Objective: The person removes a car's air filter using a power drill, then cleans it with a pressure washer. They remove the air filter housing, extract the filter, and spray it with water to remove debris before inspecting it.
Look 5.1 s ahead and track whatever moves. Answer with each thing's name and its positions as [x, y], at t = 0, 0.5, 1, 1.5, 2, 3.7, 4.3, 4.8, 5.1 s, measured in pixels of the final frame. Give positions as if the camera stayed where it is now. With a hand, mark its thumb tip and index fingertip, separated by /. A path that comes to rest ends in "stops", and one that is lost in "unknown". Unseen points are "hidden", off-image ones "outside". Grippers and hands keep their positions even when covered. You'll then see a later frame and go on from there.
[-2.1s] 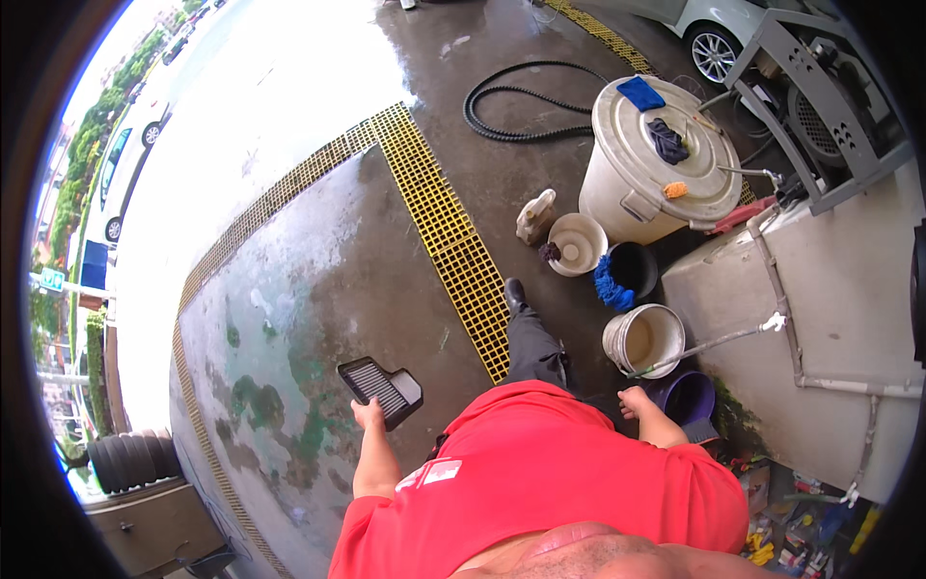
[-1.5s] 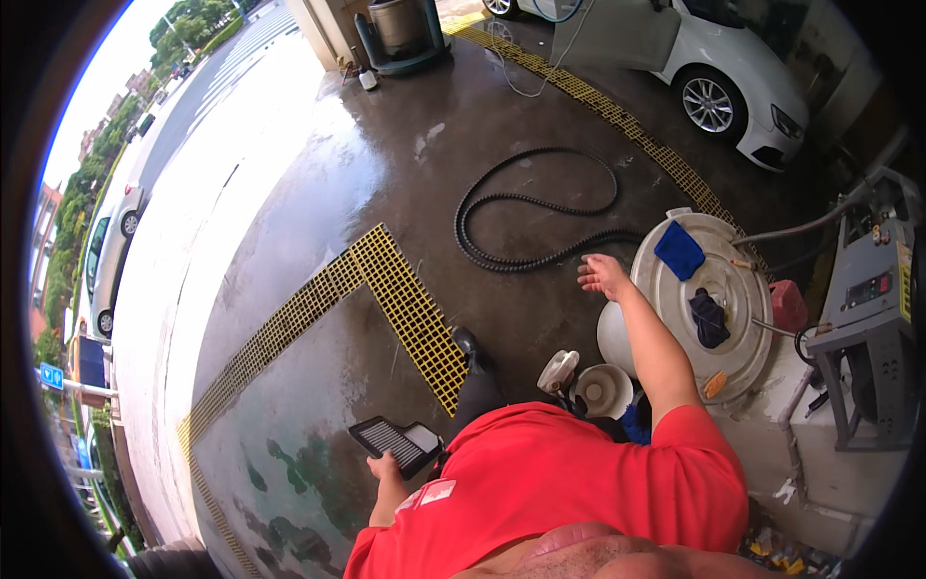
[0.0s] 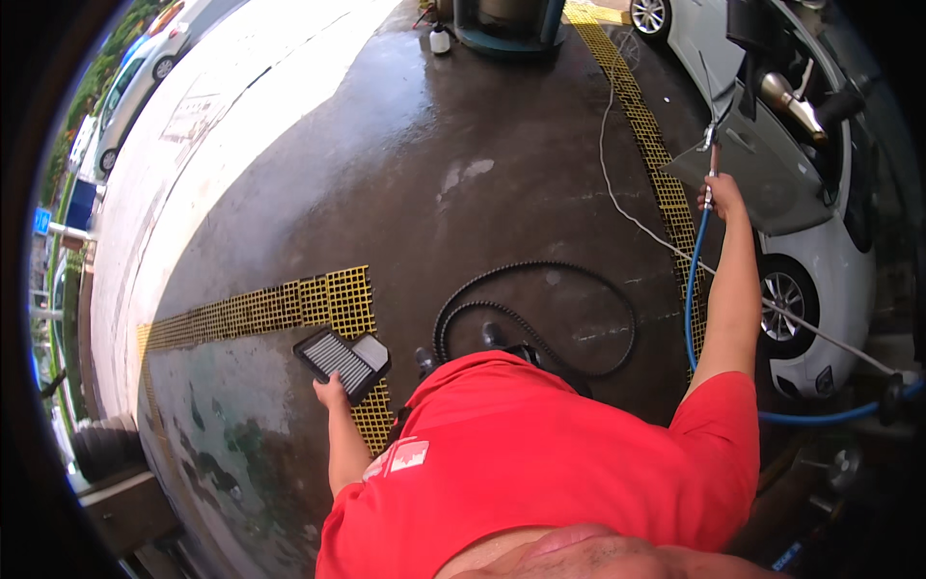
black-framed pleated car air filter: [343, 363] [304, 332] [282, 358] [281, 369] [287, 378] [263, 374] [256, 387] [261, 395] [262, 402]
long-nozzle metal spray gun with blue hose: [713, 156] [435, 320] [359, 337] [363, 356] [337, 342] [320, 373] [313, 348] [299, 337] [307, 347]
left hand: [336, 372]/[323, 373] [296, 359]/[284, 352] [282, 386]/[272, 381] [280, 392]/[280, 400] [288, 401]/[276, 399] [271, 388]/[260, 396] [266, 404]/[256, 413] [267, 421]/[255, 420] [269, 427]/[256, 425]
right hand: [705, 175]/[705, 181] [465, 324]/[464, 318] [374, 349]/[366, 326] [359, 359]/[377, 362] [360, 352]/[357, 350] [333, 371]/[338, 363] [325, 352]/[332, 345] [310, 341]/[319, 334] [319, 346]/[327, 339]

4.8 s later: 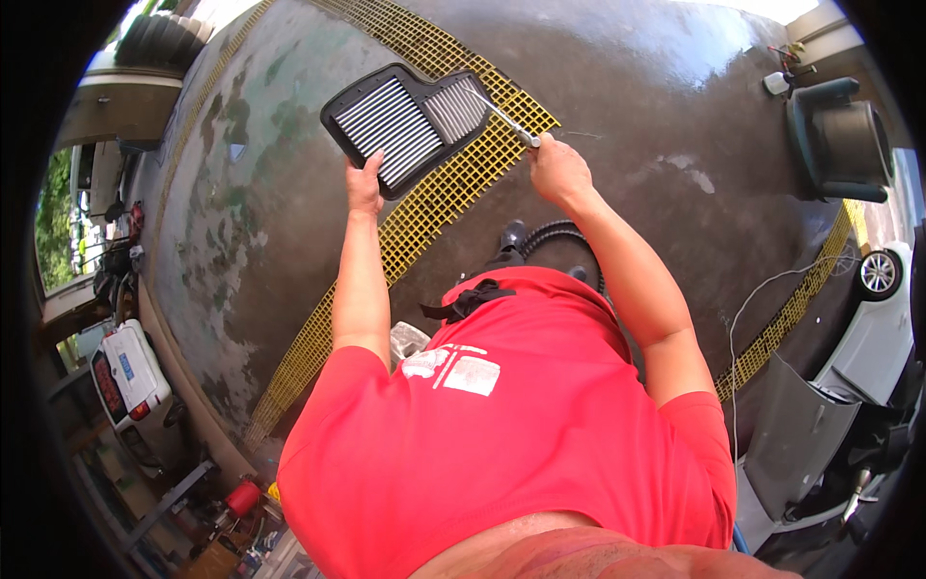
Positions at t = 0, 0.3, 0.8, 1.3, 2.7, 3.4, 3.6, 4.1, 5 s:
black-framed pleated car air filter: [404, 126] [395, 132] [393, 130] [400, 129] [409, 130] [443, 126] [458, 126] [465, 116] [581, 160]
long-nozzle metal spray gun with blue hose: [524, 133] [517, 147] [532, 140] [508, 146] [544, 137] [485, 163] [490, 146] [564, 158] [645, 137]
left hand: [381, 153]/[368, 138] [376, 158]/[363, 143] [376, 154]/[363, 143] [378, 157]/[369, 142] [381, 154]/[374, 138] [409, 142]/[408, 127] [428, 140]/[424, 125] [438, 126]/[429, 109] [548, 189]/[559, 161]
right hand: [533, 150]/[543, 154] [532, 162]/[541, 164] [543, 161]/[551, 161] [523, 163]/[533, 163] [552, 157]/[562, 160] [504, 176]/[513, 176] [515, 155]/[524, 154] [560, 188]/[571, 186] [630, 140]/[631, 142]

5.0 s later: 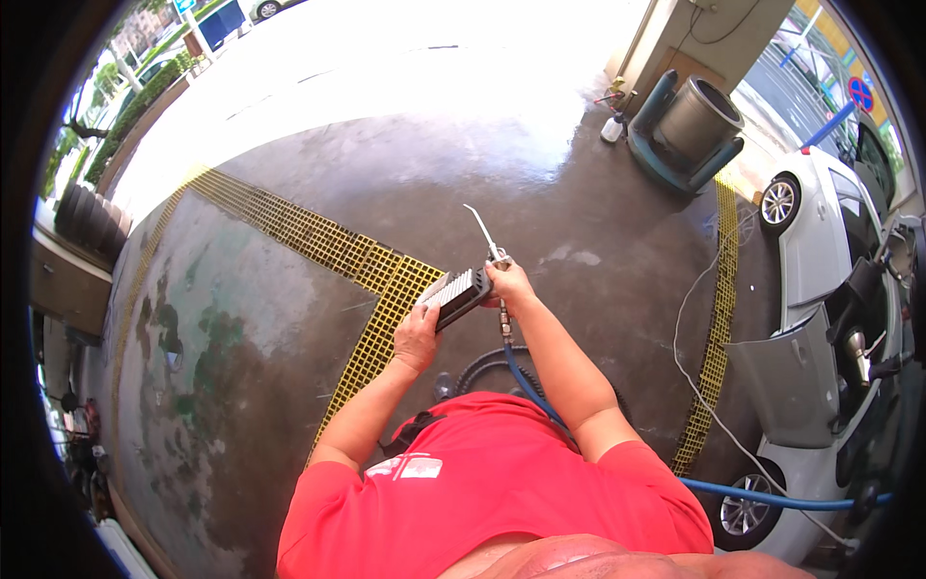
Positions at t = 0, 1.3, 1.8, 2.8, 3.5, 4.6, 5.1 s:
black-framed pleated car air filter: [454, 297] [448, 298] [347, 302] [315, 313] [304, 310] [341, 298] [341, 294]
long-nozzle metal spray gun with blue hose: [496, 255] [511, 249] [456, 292] [383, 326] [411, 325] [397, 320] [391, 310]
left hand: [439, 331]/[437, 305] [405, 300]/[424, 296] [346, 312]/[335, 300] [316, 321]/[299, 318] [306, 314]/[292, 312] [329, 311]/[328, 299] [344, 308]/[328, 296]
right hand: [485, 263]/[488, 264] [500, 274]/[500, 249] [461, 313]/[453, 285] [398, 334]/[401, 328] [432, 333]/[428, 325] [414, 330]/[406, 316] [408, 324]/[407, 313]

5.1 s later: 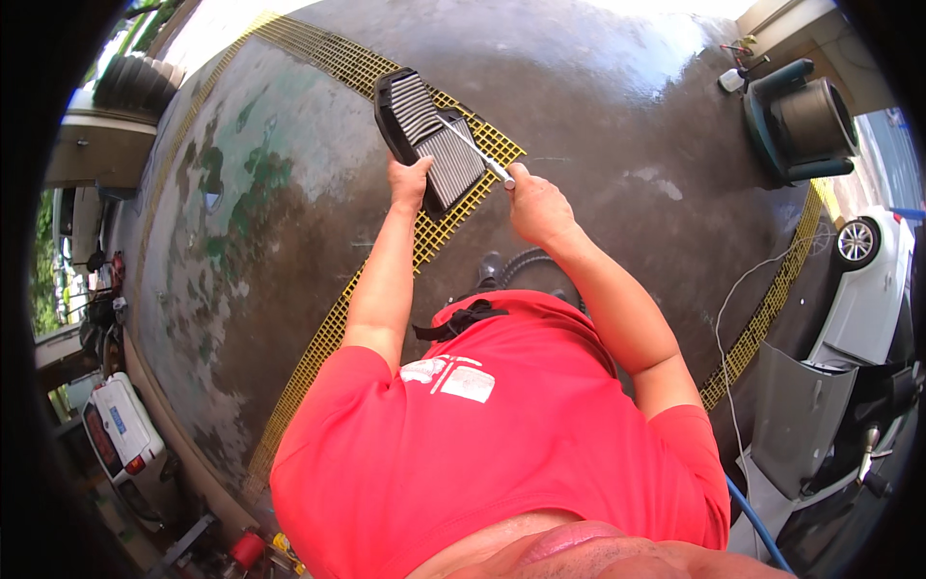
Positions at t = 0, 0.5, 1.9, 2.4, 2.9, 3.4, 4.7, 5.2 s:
black-framed pleated car air filter: [430, 140] [439, 148] [431, 140] [471, 139] [516, 201] [514, 192] [472, 128] [463, 129]
long-nozzle metal spray gun with blue hose: [496, 169] [497, 155] [552, 246] [586, 228] [621, 188] [621, 183] [624, 192] [605, 200]
left hand: [430, 156]/[413, 140] [434, 164]/[417, 143] [430, 166]/[411, 136] [452, 177]/[446, 146] [499, 226]/[520, 210] [496, 217]/[517, 201] [446, 137]/[461, 138] [435, 139]/[452, 142]
right hand: [513, 191]/[514, 179] [516, 173]/[516, 166] [550, 269]/[557, 252] [577, 250]/[586, 240] [608, 198]/[603, 203] [602, 205]/[610, 200] [609, 207]/[615, 198] [593, 224]/[595, 200]

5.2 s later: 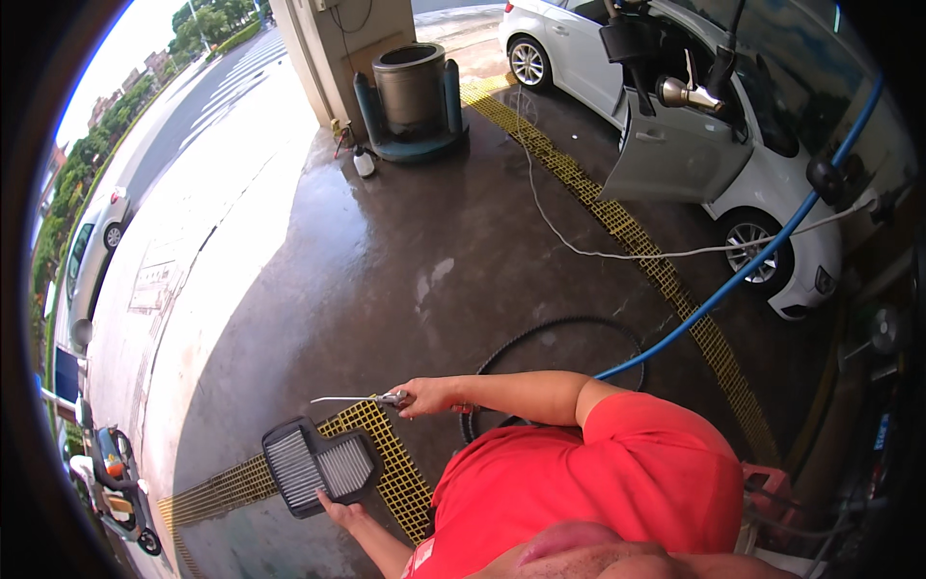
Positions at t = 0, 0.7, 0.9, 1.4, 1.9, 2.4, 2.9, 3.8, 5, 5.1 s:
black-framed pleated car air filter: [315, 465] [315, 446] [322, 449] [332, 472] [329, 490] [336, 484] [330, 501] [334, 472] [307, 492] [307, 491]
long-nozzle metal spray gun with blue hose: [386, 398] [399, 406] [391, 436] [361, 454] [366, 429] [355, 435] [395, 444] [379, 445] [395, 454] [389, 451]
left hand: [315, 488]/[324, 475] [322, 470]/[314, 465] [325, 469]/[313, 465] [333, 489]/[321, 483] [331, 508]/[320, 501] [337, 503]/[324, 495] [334, 514]/[324, 512] [339, 488]/[323, 488] [317, 508]/[302, 508] [317, 508]/[302, 507]
right hand: [402, 416]/[387, 404] [415, 423]/[395, 411] [411, 442]/[389, 430] [382, 451]/[376, 446] [380, 421]/[376, 417] [369, 433]/[364, 426] [406, 437]/[400, 432] [393, 440]/[386, 435] [404, 447]/[401, 441] [401, 444]/[399, 439]

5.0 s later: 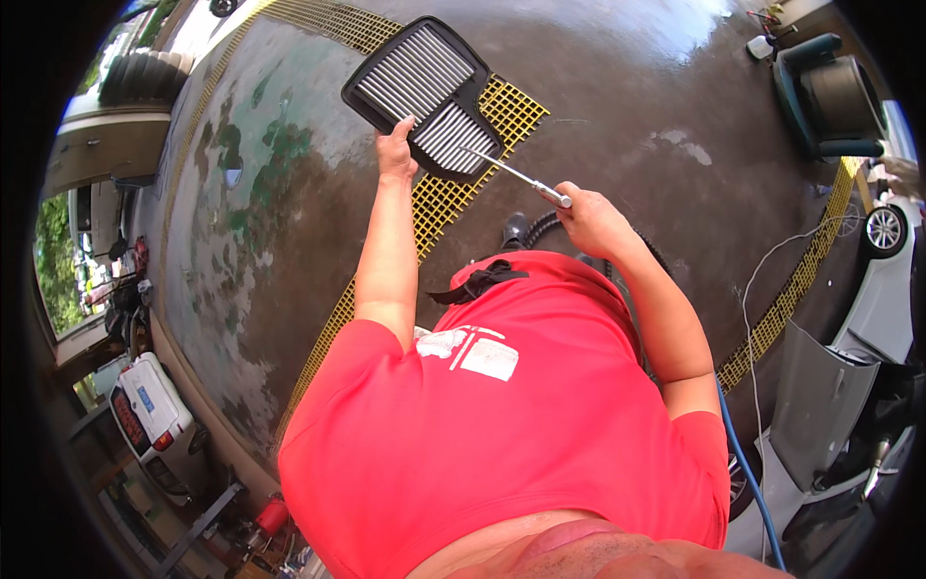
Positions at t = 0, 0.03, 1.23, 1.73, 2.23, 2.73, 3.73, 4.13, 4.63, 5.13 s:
black-framed pleated car air filter: [425, 98] [427, 98] [419, 98] [426, 109] [436, 113] [470, 123] [456, 106] [472, 118] [499, 143] [414, 210]
long-nozzle metal spray gun with blue hose: [548, 193] [549, 183] [544, 208] [557, 180] [560, 165] [549, 164] [612, 200] [604, 178] [573, 175] [667, 255]
left hand: [412, 118]/[399, 101] [412, 118]/[400, 101] [405, 118]/[394, 100] [409, 126]/[401, 113] [421, 126]/[415, 113] [451, 135]/[442, 114] [445, 125]/[462, 113] [465, 140]/[484, 129] [488, 161]/[508, 152] [419, 212]/[420, 192]
right hand: [565, 202]/[568, 195] [566, 198]/[570, 192] [567, 218]/[566, 209] [571, 195]/[572, 187] [565, 188]/[567, 175] [568, 170]/[571, 159] [629, 211]/[633, 194] [615, 197]/[621, 185] [589, 197]/[596, 188] [660, 273]/[668, 270]

